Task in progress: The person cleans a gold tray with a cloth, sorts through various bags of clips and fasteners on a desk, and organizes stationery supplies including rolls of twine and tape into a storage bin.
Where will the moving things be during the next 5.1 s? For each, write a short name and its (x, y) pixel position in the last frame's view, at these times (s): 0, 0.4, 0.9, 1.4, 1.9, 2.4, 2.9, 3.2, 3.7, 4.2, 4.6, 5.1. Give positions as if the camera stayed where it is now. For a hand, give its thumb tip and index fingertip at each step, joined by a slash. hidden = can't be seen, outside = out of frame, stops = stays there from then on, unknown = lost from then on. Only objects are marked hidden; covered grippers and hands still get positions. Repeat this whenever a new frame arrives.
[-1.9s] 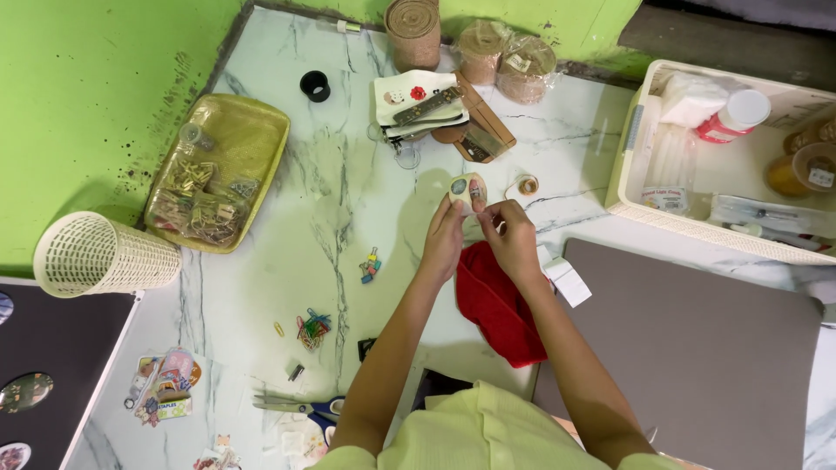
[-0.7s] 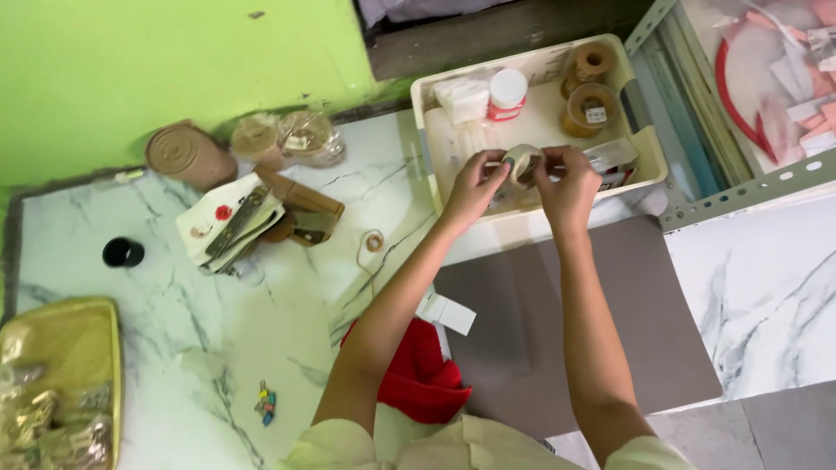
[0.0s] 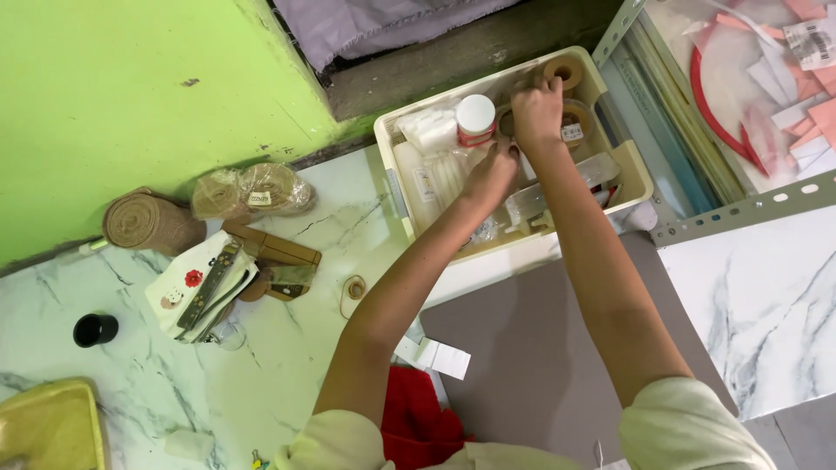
small beige tape rolls: (509, 127) (504, 117) (507, 114) (516, 110) (499, 130) stops
stack of white printed zipper pouches: (199, 285) (199, 285) (199, 285) (199, 285) (199, 285) (199, 285) (187, 320) (192, 338) (243, 370) (434, 401) (476, 363) (459, 388)
dark floral wrist strap: (209, 285) (209, 285) (209, 285) (209, 285) (209, 285) (209, 285) (202, 330) (176, 310) (234, 324) (291, 339) stops
left hand: (509, 166)/(508, 155) (504, 159)/(503, 146) (510, 152)/(509, 135) (512, 164)/(512, 158) (492, 187)/(499, 170) (266, 316)/(253, 298) (190, 361)/(135, 345) (148, 366)/(103, 359) (238, 372)/(225, 358) (375, 353)/(384, 344) (419, 344)/(423, 332) (283, 347)/(246, 337)
right hand: (528, 114)/(526, 106) (515, 98)/(511, 84) (519, 130)/(511, 123) (522, 129)/(521, 122) (498, 166)/(494, 155) (274, 312)/(252, 293) (208, 326)/(178, 323) (188, 343)/(180, 316) (252, 369)/(243, 346) (419, 346)/(430, 340) (458, 309)/(458, 296) (314, 336)/(295, 304)

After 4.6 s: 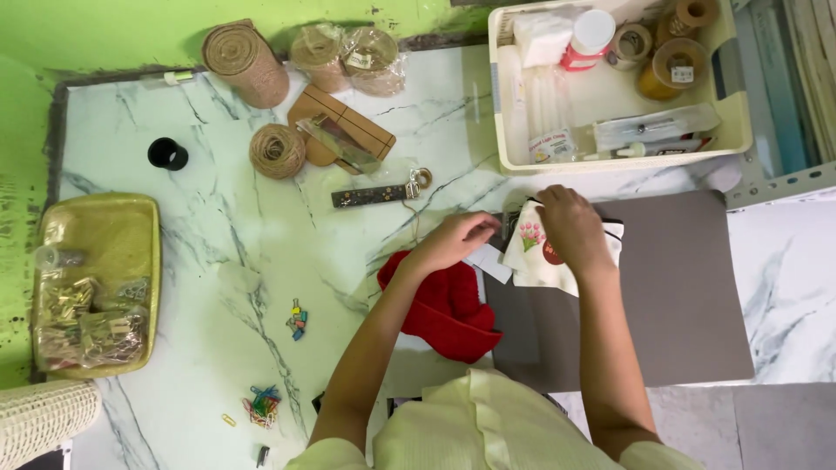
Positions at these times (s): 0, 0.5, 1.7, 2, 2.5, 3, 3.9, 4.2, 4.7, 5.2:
dark floral wrist strap: (372, 196) (367, 201) (355, 187) (394, 202) (416, 214) (427, 203) (488, 179) (503, 184) (494, 166) (533, 132)
brown strap in clear plastic sleeve: (337, 141) (337, 141) (356, 164) (389, 172) (444, 155) (415, 158) (469, 156) (480, 163) (482, 151) (521, 136)
left hand: (491, 233)/(496, 225) (358, 205)/(329, 183) (333, 178)/(350, 171) (395, 177)/(396, 175) (411, 182)/(430, 190) (415, 167)/(423, 163) (470, 161)/(466, 141) (484, 166)/(473, 142) (491, 142)/(503, 124) (513, 95)/(527, 92)
right hand: (539, 210)/(542, 198) (392, 201)/(385, 163) (379, 182)/(382, 169) (407, 188)/(411, 154) (458, 143)/(463, 134) (463, 232)/(455, 230) (482, 196)/(500, 141) (506, 170)/(511, 148) (506, 178)/(507, 152) (556, 167)/(563, 136)

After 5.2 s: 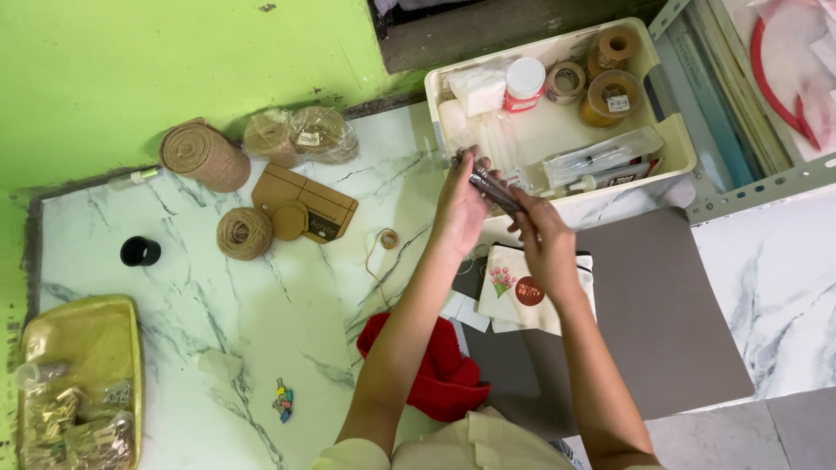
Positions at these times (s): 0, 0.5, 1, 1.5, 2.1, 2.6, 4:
dark floral wrist strap: (491, 187) (498, 150) (494, 174) (497, 185) (431, 187) stops
flat brown cardboard pieces: (306, 202) (306, 202) (306, 202) (306, 202) (306, 202) (272, 219) (326, 210)
round brown discs: (289, 219) (289, 219) (289, 219) (289, 219) (289, 219) (264, 251) (311, 226)
left hand: (466, 157)/(478, 150) (491, 104)/(453, 80) (489, 154)/(490, 143) (494, 178)/(499, 142) (416, 214)/(415, 192) (297, 269)/(271, 241) (317, 219)/(313, 213)
right hand: (519, 215)/(519, 187) (513, 166)/(512, 148) (500, 161)/(509, 166) (504, 183)/(505, 173) (426, 217)/(418, 197) (304, 265)/(298, 212) (347, 225)/(354, 214)

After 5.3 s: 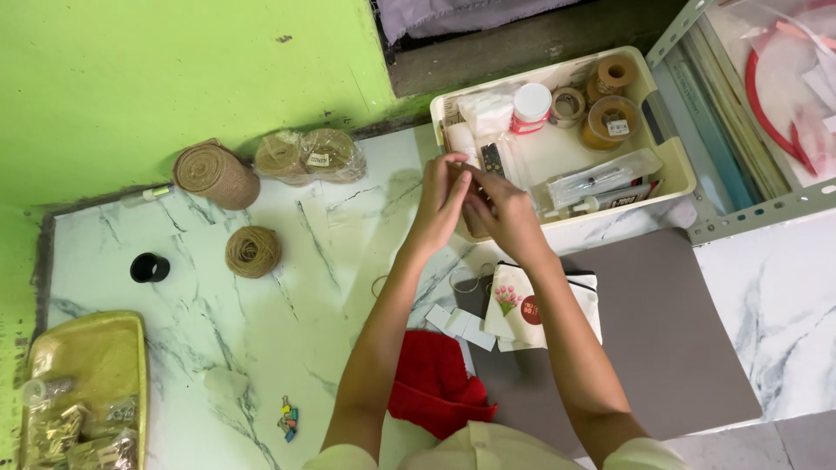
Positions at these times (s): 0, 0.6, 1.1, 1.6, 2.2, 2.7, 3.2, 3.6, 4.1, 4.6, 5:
flat brown cardboard pieces: (468, 187) (465, 196) (456, 192) (434, 161) stops
round brown discs: (460, 176) (473, 209) (475, 206) (437, 96) (444, 105) (436, 105) (433, 119) stops
plastic-wrapped pair of burlap ribbon rolls: (310, 155) (310, 155) (310, 155) (310, 155) (310, 155) (310, 155) (310, 155) (295, 169) (373, 180) (541, 135) (548, 146)
left hand: (466, 173)/(464, 158) (469, 205)/(463, 174) (465, 201)/(458, 171) (427, 113)/(415, 89) (435, 105)/(436, 99) (429, 105)/(432, 100) (327, 205)/(323, 192) (312, 227)/(295, 213) (370, 211)/(327, 177) (516, 171)/(502, 99) (524, 183)/(517, 124)
right hand: (468, 198)/(469, 169) (474, 210)/(476, 186) (471, 200)/(472, 189) (449, 89)/(447, 79) (458, 99)/(453, 99) (457, 116)/(445, 98) (339, 213)/(327, 187) (321, 197)/(313, 138) (407, 228)/(413, 163) (557, 166)/(564, 111) (580, 161)/(568, 114)

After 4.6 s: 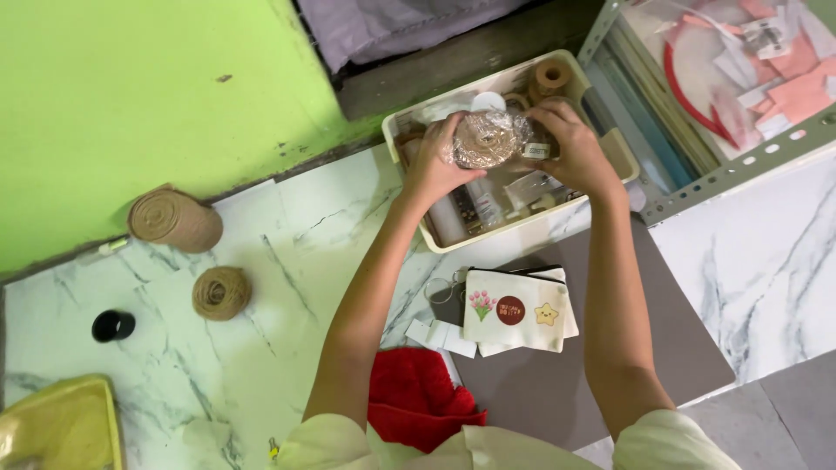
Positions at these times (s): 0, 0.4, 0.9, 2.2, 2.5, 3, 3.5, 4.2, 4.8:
plastic-wrapped pair of burlap ribbon rolls: (507, 140) (514, 150) (507, 141) (562, 236) (576, 246) (576, 246) (576, 246) (513, 156) (472, 137)
amber packing tape roll with label: (549, 118) (549, 118) (549, 118) (549, 118) (549, 118) (518, 124) (495, 144) (437, 111) (419, 115)
left hand: (488, 177)/(465, 108) (497, 188)/(483, 131) (489, 173)/(470, 114) (511, 206)/(516, 196) (499, 161)/(497, 147) (498, 154)/(495, 109) (489, 175)/(485, 118) (445, 142)/(408, 91) (427, 144)/(390, 97)
right hand: (526, 169)/(526, 114) (548, 161)/(530, 117) (525, 154)/(517, 108) (553, 266)/(562, 200) (537, 239)/(542, 182) (509, 157)/(516, 108) (543, 226)/(562, 184) (547, 175)/(536, 113) (486, 151)/(459, 113)

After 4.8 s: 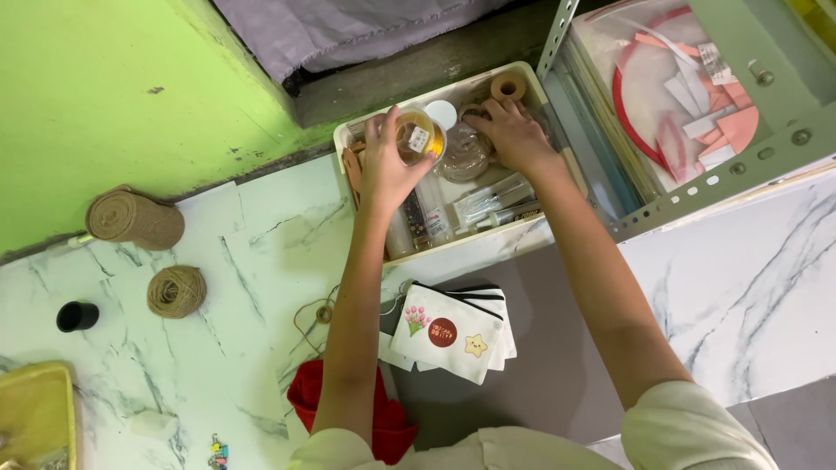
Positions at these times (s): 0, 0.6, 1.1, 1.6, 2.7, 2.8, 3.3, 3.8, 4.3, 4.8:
plastic-wrapped pair of burlap ribbon rolls: (481, 149) (492, 145) (496, 142) (502, 136) stops
amber packing tape roll with label: (418, 137) (424, 138) (471, 86) (509, 59) (505, 52) (505, 53) (512, 58) (512, 71) stops
tall brown paper tape roll: (507, 90) (507, 90) (507, 90) (507, 90) (527, 63) stops
left hand: (431, 159)/(393, 107) (439, 160)/(401, 107) (476, 116)/(440, 57) (499, 93)/(475, 42) (497, 102)/(477, 45) (499, 102)/(480, 47) (503, 107)/(488, 58) (493, 103)/(485, 64) (486, 108)/(475, 62) (498, 111)/(506, 78)
right hand: (495, 164)/(467, 123) (504, 152)/(478, 110) (513, 127)/(510, 96) (517, 109)/(514, 106) (510, 104)/(527, 73) (517, 99)/(528, 88) (530, 81)/(520, 65) stops

